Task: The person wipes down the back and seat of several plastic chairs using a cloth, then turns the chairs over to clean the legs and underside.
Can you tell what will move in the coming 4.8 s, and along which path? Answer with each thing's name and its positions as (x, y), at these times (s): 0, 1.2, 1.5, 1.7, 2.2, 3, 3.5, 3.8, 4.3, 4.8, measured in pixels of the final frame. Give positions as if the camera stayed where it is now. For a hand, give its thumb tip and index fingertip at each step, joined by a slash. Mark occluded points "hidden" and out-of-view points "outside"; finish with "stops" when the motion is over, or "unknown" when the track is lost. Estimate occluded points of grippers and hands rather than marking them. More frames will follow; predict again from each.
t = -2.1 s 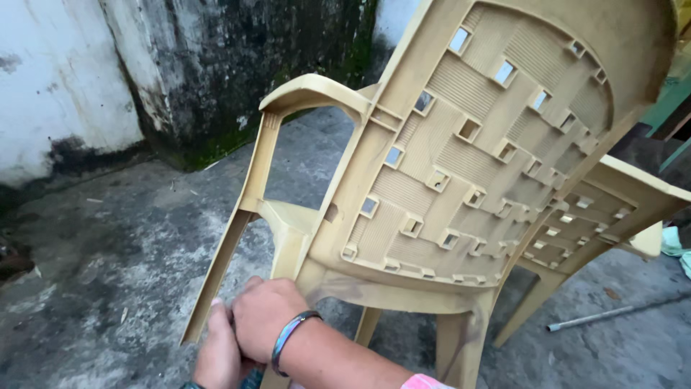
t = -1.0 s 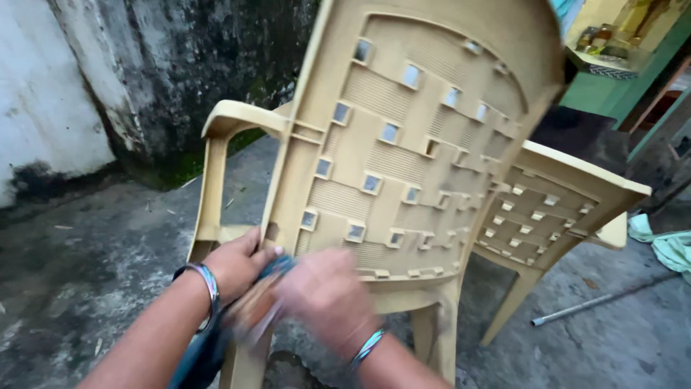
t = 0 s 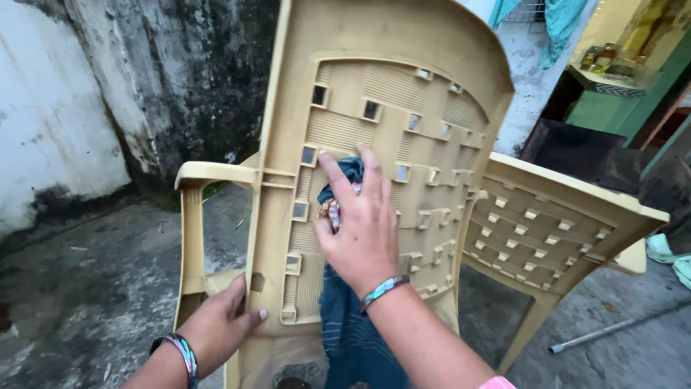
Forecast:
beige plastic armchair: (405, 216) (385, 196) (371, 207) (364, 223) (332, 231) (341, 214) (345, 194) (349, 193) (385, 202) (435, 177)
blue and red patterned cloth: (343, 292) (344, 269) (333, 257) (313, 266) (280, 291) (259, 263) (282, 258) (283, 258) (338, 251) (354, 179)
left hand: (266, 314)/(269, 283) (231, 156)/(231, 176) (184, 173)/(198, 208) (174, 177)/(195, 207) (143, 205)/(191, 217) (171, 208)/(172, 238) (197, 189)/(188, 227) (200, 109)/(176, 138) (237, 77)/(219, 52) (294, 84)/(282, 57)
right hand: (325, 220)/(326, 154) (340, 215)/(321, 165) (315, 204)/(299, 151) (298, 213)/(287, 172) (239, 238)/(209, 206) (204, 196)/(204, 180) (221, 186)/(222, 172) (228, 193)/(215, 179) (317, 203)/(299, 157) (343, 40)/outside

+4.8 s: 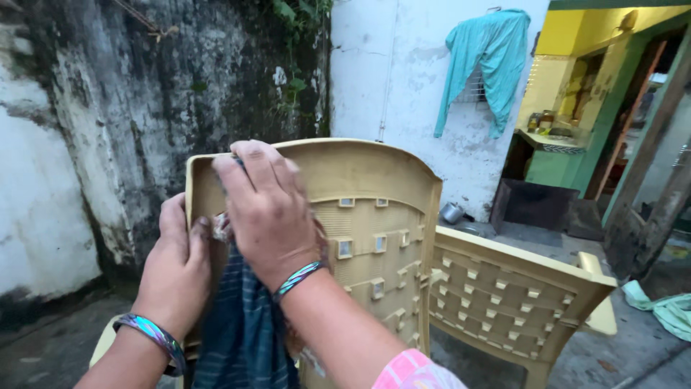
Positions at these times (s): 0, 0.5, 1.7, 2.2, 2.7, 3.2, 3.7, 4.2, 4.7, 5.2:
beige plastic armchair: (351, 286) (361, 268) (240, 276) (256, 281) (253, 281) (281, 290) (268, 305) (259, 322) (237, 318) (249, 309)
blue and red patterned cloth: (243, 319) (233, 299) (374, 306) (374, 329) (369, 361) (377, 354) outside outside outside outside
left hand: (202, 219)/(194, 194) (175, 148)/(173, 116) (381, 212)/(355, 192) (370, 240)/(354, 182) (362, 292)/(378, 240) (364, 352)/(365, 304) (363, 367)/(366, 317) (350, 358)/(360, 304) (339, 349)/(348, 300) (337, 342)/(351, 296)
right hand: (229, 191)/(220, 156) (197, 156)/(203, 152) (389, 230)/(390, 192) (390, 253)/(402, 228) (373, 267)/(387, 244) (374, 325)/(389, 290) (372, 341)/(386, 295) (359, 343)/(375, 287) (353, 338)/(368, 281) (356, 330)/(369, 277)

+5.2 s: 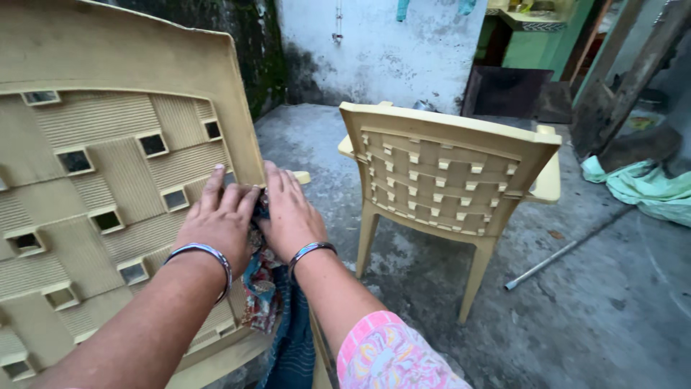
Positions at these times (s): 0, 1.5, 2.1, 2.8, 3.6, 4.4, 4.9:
beige plastic armchair: (108, 205) (116, 189) (97, 188) (144, 181) (159, 203) (163, 215) (180, 223)
blue and red patterned cloth: (275, 297) (262, 280) (252, 261) (258, 277) (273, 281) (282, 258) (298, 285)
left hand: (238, 234)/(254, 185) (240, 225)/(244, 167) (234, 207)/(233, 155) (247, 207)/(237, 157) (262, 274)/(249, 221) (261, 311)/(276, 262) (272, 321)/(279, 282)
right hand: (264, 221)/(271, 162) (251, 217)/(252, 148) (248, 210)/(241, 143) (251, 209)/(253, 144) (260, 221)/(259, 150) (275, 256)/(302, 239) (314, 276)/(310, 272)

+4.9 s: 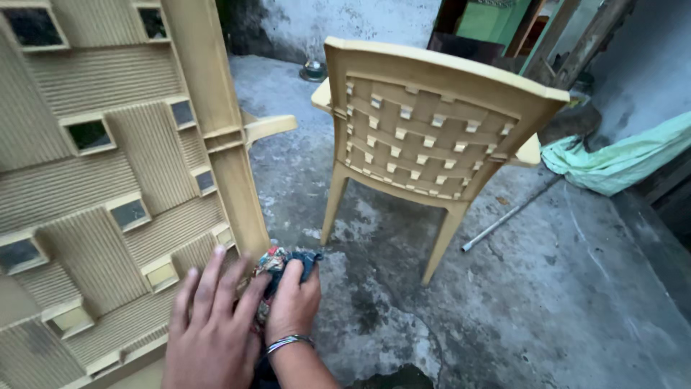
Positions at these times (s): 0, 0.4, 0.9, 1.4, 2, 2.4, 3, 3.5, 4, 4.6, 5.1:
beige plastic armchair: (103, 194) (139, 201) (146, 221) (158, 220) (153, 231) (160, 239) (164, 247) (186, 270) (198, 275) (202, 270) (204, 271)
blue and red patterned cloth: (279, 270) (272, 280) (274, 265) (280, 309) (267, 345) (274, 327) (290, 348) outside (299, 386) (316, 380) outside
left hand: (252, 321)/(261, 271) (264, 342)/(264, 317) (239, 307)/(268, 298) (235, 321)/(252, 314) (233, 322)/(227, 304) (233, 320)/(241, 308) (257, 325)/(260, 318) (266, 326)/(255, 314) (296, 320)/(257, 309) (292, 329)/(245, 316) (293, 333)/(240, 329)
right hand: (299, 259)/(291, 254) (300, 258)/(299, 259) (295, 255)/(293, 256) (302, 294)/(321, 267) (282, 328)/(298, 293) (294, 267)/(290, 258) (278, 336)/(287, 298) outside/(296, 341) outside/(286, 345) outside/(293, 372) outside

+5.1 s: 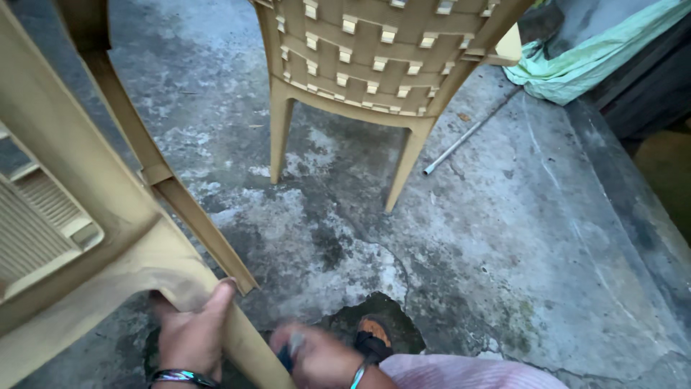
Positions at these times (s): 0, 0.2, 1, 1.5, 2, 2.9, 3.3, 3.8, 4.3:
beige plastic armchair: (81, 227) (67, 238) (77, 257) (77, 253) (86, 250) (96, 255) (90, 255) (80, 251) (86, 255)
blue and red patterned cloth: (289, 351) (246, 296) (234, 294) (222, 284) (226, 303) (248, 303) (218, 237) (229, 273) (290, 368)
left hand: (230, 289)/(161, 291) (227, 289)/(161, 286) (247, 305)/(156, 303) (241, 308)/(152, 312) (242, 308)/(157, 302) (247, 316)/(155, 309) (248, 307)/(167, 310) (236, 303)/(157, 309) (241, 305)/(158, 309)
right hand: (293, 369)/(277, 344) (255, 267)/(234, 259) (230, 299)/(216, 298) (219, 294)/(196, 276) (225, 311)/(211, 303) (265, 288)/(245, 292) (207, 275)/(196, 251) (225, 298)/(217, 280) (292, 368)/(280, 365)

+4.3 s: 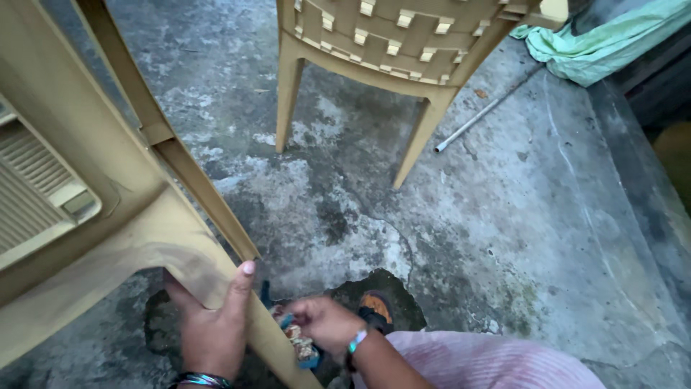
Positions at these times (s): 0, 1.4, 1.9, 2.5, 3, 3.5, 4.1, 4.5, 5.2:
beige plastic armchair: (81, 205) (77, 201) (47, 182) (36, 167) (25, 169) (3, 167) outside outside (8, 175)
blue and red patterned cloth: (294, 335) (253, 258) (254, 251) (242, 240) (239, 275) (217, 306) (223, 305) (173, 308) (198, 302)
left hand: (248, 269)/(160, 268) (254, 269)/(162, 269) (238, 257)/(157, 258) (231, 247)/(178, 249) (242, 280)/(211, 248) (244, 305)/(181, 285) (244, 315)/(212, 270) (113, 309)/(82, 295) (159, 290)/(180, 265)
right hand: (296, 335)/(284, 332) (268, 266)/(265, 261) (279, 248)/(266, 226) (233, 289)/(227, 222) (212, 212)/(208, 232) (167, 233)/(167, 229) (166, 231)/(169, 236) (178, 239)/(181, 244) (181, 232)/(165, 225)

